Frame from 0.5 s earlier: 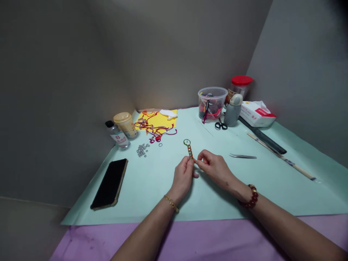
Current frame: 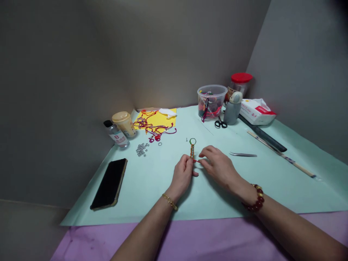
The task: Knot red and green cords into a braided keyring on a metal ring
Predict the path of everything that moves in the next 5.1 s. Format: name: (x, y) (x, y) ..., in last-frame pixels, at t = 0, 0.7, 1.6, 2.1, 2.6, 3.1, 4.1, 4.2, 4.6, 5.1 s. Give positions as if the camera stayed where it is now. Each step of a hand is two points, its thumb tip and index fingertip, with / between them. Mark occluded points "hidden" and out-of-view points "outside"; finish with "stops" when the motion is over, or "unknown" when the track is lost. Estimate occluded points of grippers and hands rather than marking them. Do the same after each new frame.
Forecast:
left hand: (193, 158)/(194, 165) (195, 162)/(196, 169) (195, 163)/(198, 167) (194, 161)/(195, 152) (192, 160)/(194, 168) (193, 160)/(195, 169) (193, 163)/(197, 166) (193, 162)/(197, 166) (194, 161)/(195, 165) (191, 161)/(192, 168)

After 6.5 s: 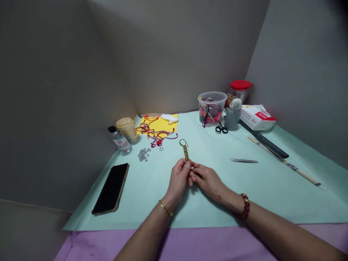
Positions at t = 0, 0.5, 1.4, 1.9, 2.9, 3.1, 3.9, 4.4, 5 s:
red and green braided keyring: (186, 155) (202, 161) (200, 161) (200, 162) stops
left hand: (192, 161)/(195, 166) (201, 170)/(203, 175) (199, 165)/(202, 174) (201, 168)/(203, 174) (200, 169)/(202, 177) (200, 170)/(203, 177) (200, 169)/(203, 176) stops
right hand: (194, 175)/(193, 182) (205, 148)/(204, 153) (200, 155)/(202, 160) (202, 152)/(199, 158) (204, 155)/(211, 161) (205, 157)/(211, 162) (201, 155)/(207, 163) (200, 153)/(201, 163) (201, 153)/(202, 160)

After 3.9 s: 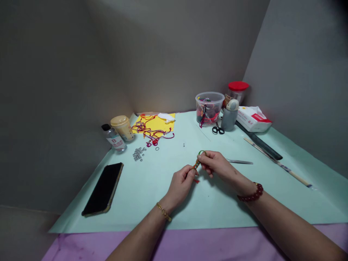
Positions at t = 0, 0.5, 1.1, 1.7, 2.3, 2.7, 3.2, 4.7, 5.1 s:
red and green braided keyring: (197, 165) (195, 165) (196, 165) (197, 169) (182, 161) (177, 160) (184, 160) (192, 163) (191, 162)
left hand: (195, 170)/(198, 178) (195, 170)/(198, 176) (197, 169)/(199, 178) (191, 164)/(196, 172) (181, 159)/(184, 163) (177, 157)/(179, 160) (188, 163)/(189, 167) (193, 168)/(197, 172) (191, 167)/(196, 175)
right hand: (197, 156)/(202, 165) (196, 154)/(197, 164) (197, 154)/(198, 161) (196, 154)/(199, 164) (188, 181)/(190, 179) (191, 175)/(192, 182) (184, 171)/(188, 180) (194, 153)/(195, 158) (189, 157)/(192, 164)

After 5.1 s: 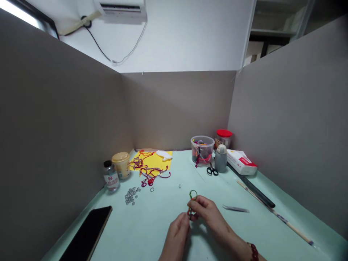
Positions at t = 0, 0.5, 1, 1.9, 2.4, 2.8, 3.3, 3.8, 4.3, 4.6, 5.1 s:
red and green braided keyring: (190, 207) (193, 207) (199, 205) (189, 231) (184, 223) (183, 220) (184, 212) (183, 213) (184, 211) (183, 212) (184, 215)
left hand: (190, 213)/(195, 226) (192, 218)/(195, 234) (195, 227)/(198, 224) (183, 208)/(184, 214) (176, 202)/(177, 207) (175, 201)/(175, 207) (181, 203)/(183, 205) (183, 206)/(184, 212) (187, 210)/(187, 209) stops
right hand: (188, 201)/(191, 209) (194, 195)/(195, 202) (199, 194)/(196, 199) (186, 215)/(188, 231) (189, 213)/(181, 232) (183, 230)/(182, 240) (185, 221)/(186, 231) (184, 225)/(190, 239) (185, 221)/(192, 238) (185, 216)/(185, 232) (186, 216)/(184, 231)

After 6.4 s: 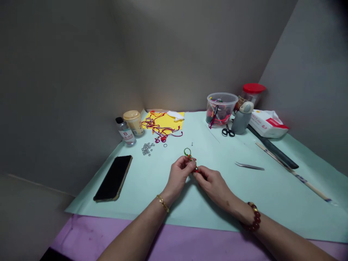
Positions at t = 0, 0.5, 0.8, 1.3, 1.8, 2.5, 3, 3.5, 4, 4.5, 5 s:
red and green braided keyring: (193, 162) (194, 163) (194, 162) (193, 162) (194, 160) (187, 158) (205, 165) (204, 164) (205, 163) (205, 168) (206, 168)
left hand: (197, 162)/(195, 163) (198, 162)/(196, 166) (193, 157)/(197, 161) (194, 160)/(195, 160) (199, 163)/(198, 158) (191, 158)/(192, 153) (203, 165)/(207, 172) (201, 165)/(201, 178) (202, 166)/(204, 178) (204, 168)/(207, 178) (206, 169)/(208, 178)
right hand: (195, 173)/(197, 180) (197, 173)/(199, 181) (199, 171)/(199, 179) (196, 172)/(194, 176) (198, 170)/(197, 178) (193, 174)/(195, 183) (205, 157)/(207, 163) (210, 151)/(207, 158) (212, 149)/(208, 157) (205, 154)/(204, 165) (207, 153)/(207, 164)

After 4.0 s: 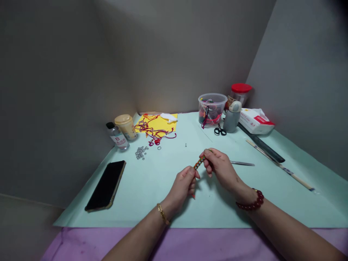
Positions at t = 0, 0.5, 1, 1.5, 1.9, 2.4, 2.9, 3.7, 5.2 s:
red and green braided keyring: (198, 164) (198, 169) (199, 169) (196, 169) (199, 165) (197, 165) (200, 165) (201, 156) (185, 167)
left hand: (195, 167)/(198, 179) (198, 169)/(201, 178) (200, 170)/(202, 179) (197, 167)/(199, 176) (197, 168)/(203, 177) (198, 170)/(200, 180) (199, 173)/(201, 185) (192, 168)/(198, 177) (180, 156)/(185, 160)
right hand: (204, 150)/(201, 157) (197, 155)/(197, 165) (200, 154)/(200, 164) (196, 157)/(199, 168) (201, 151)/(202, 161) (194, 159)/(194, 165) (200, 156)/(198, 162) (198, 154)/(196, 159) (189, 172)/(190, 182)

